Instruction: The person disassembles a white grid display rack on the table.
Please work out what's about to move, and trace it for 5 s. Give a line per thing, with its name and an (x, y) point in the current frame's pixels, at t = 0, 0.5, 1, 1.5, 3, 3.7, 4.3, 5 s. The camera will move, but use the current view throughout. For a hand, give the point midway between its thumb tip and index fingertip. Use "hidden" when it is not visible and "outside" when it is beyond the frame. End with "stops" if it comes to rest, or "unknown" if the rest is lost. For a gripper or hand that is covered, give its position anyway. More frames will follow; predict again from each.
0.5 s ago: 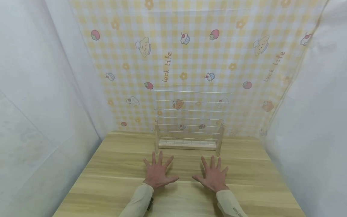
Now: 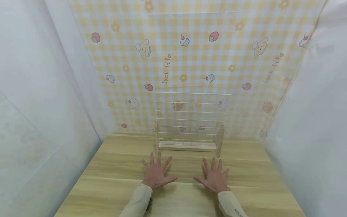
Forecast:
left hand: (172, 168) (168, 164) (163, 160) (158, 153) (154, 125) (155, 123) (154, 123) (151, 130)
right hand: (197, 169) (204, 166) (209, 163) (215, 158) (226, 128) (223, 125) (223, 125) (219, 123)

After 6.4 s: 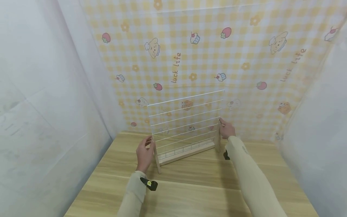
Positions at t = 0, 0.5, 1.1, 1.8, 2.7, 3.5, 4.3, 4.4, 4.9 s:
white wire grid panel: (188, 127) (187, 127) (187, 127) (188, 127) (188, 127) (187, 120) (187, 113) (186, 112) (186, 107)
right hand: (219, 120) (219, 123) (202, 125) (192, 128) (191, 127) (191, 120) (191, 113) (191, 112) (191, 107)

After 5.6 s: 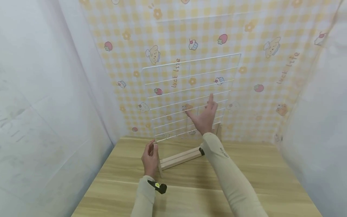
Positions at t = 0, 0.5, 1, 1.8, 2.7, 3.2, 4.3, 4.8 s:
white wire grid panel: (191, 101) (199, 107) (212, 117) (223, 135) (230, 155) (233, 161) (234, 172) (230, 177)
left hand: (153, 143) (153, 143) (153, 142) (154, 142) (154, 142) (154, 144) (153, 153) (154, 157)
right hand: (197, 101) (206, 108) (218, 119) (232, 135) (236, 151) (238, 156) (236, 166) (233, 171)

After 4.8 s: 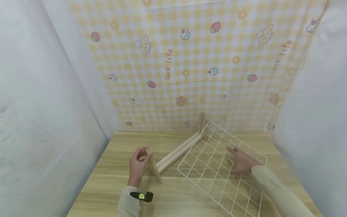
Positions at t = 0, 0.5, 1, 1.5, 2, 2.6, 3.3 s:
white wire grid panel: (224, 168) (225, 171) (225, 173) (224, 172) (223, 171) (218, 168) (217, 165)
left hand: (148, 151) (149, 156) (151, 161) (155, 166) (159, 170) (164, 171) (165, 170)
right hand: (228, 162) (227, 164) (227, 166) (224, 166) (222, 165) (220, 160) (221, 157)

